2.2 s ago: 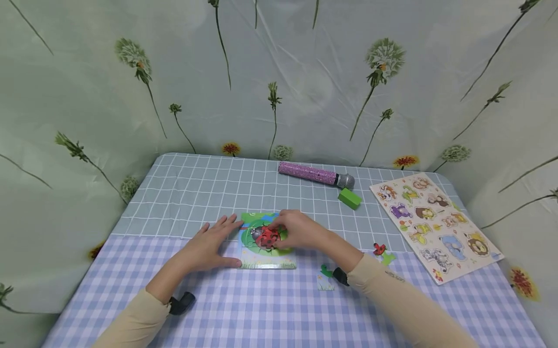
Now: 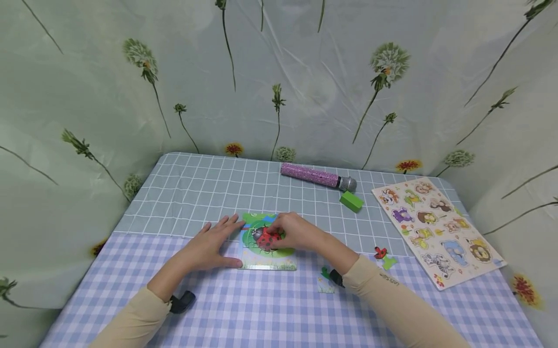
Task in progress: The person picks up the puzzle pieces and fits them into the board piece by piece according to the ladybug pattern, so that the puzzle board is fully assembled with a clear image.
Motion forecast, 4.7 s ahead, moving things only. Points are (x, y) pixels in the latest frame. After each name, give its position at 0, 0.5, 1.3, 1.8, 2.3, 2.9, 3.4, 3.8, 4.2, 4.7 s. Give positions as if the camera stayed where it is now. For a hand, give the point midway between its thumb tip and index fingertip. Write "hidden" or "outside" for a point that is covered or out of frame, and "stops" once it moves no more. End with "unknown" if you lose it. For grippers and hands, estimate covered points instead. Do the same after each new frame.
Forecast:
red and green puzzle piece: (384, 257) (384, 257) (384, 257) (384, 257) (385, 256) (385, 256) (386, 256) (382, 254) (364, 244) (333, 236)
right hand: (265, 242) (270, 240) (336, 238) (367, 243) (382, 259) (383, 262) (382, 261) (381, 259) (362, 250) (333, 242)

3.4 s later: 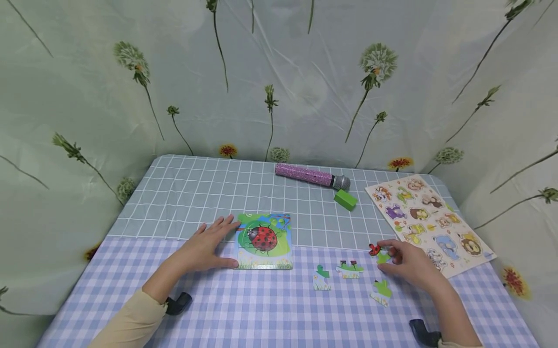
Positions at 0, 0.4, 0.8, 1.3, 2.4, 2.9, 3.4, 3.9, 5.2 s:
red and green puzzle piece: (379, 252) (376, 251) (357, 241) (327, 234) (281, 237) stops
right hand: (377, 258) (375, 256) (356, 248) (327, 240) (283, 242) (277, 243) (277, 243) (277, 244) (288, 245)

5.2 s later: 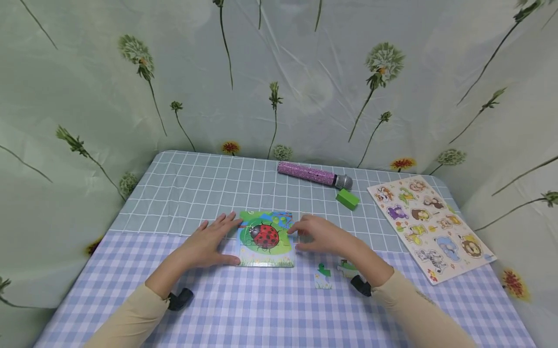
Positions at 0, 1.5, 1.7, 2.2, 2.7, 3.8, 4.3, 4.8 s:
dark green and white puzzle piece: (323, 276) (322, 276) (322, 276) (322, 276) (319, 276) (279, 254) (260, 254) (249, 253)
right hand: (290, 244) (318, 281) (319, 281) (319, 281) (318, 281) (279, 259) (260, 256) (249, 256)

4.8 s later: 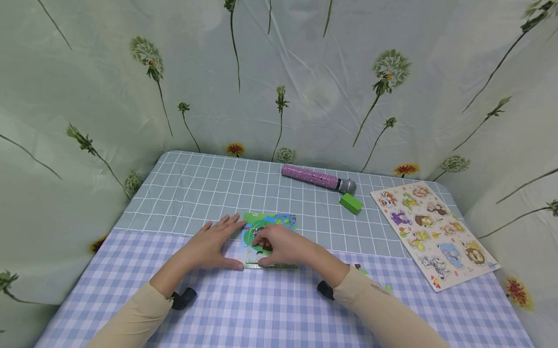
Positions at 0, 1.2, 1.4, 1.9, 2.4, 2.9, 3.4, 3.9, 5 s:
right hand: (253, 257) (249, 259) (249, 258) (255, 255) (295, 248) (327, 261) (346, 271) (349, 276) (351, 279)

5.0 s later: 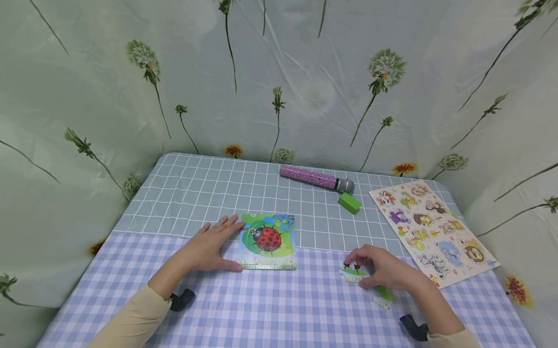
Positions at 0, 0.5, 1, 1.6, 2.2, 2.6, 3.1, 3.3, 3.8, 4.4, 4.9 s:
puzzle piece with ladybug legs: (353, 274) (348, 271) (333, 262) (308, 254) (279, 253) (267, 255) stops
right hand: (349, 279) (346, 275) (331, 266) (306, 258) (278, 257) (266, 258) (263, 260) stops

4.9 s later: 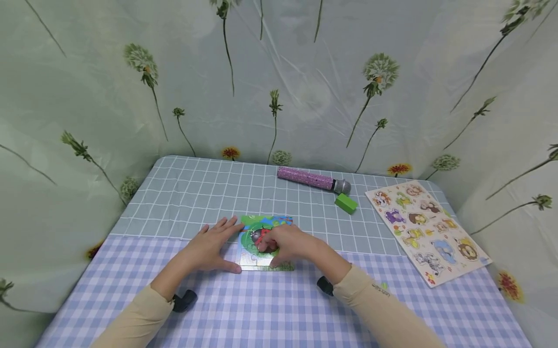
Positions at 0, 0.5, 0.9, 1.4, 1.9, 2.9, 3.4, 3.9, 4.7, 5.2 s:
light green and white puzzle piece: (385, 287) (385, 287) (385, 287) (385, 287) (385, 287) (385, 287) (382, 292) (379, 279) (372, 271) (345, 256)
right hand: (264, 263) (263, 263) (262, 263) (262, 258) (304, 254) (376, 287) (377, 291) (373, 282) (367, 278) (342, 260)

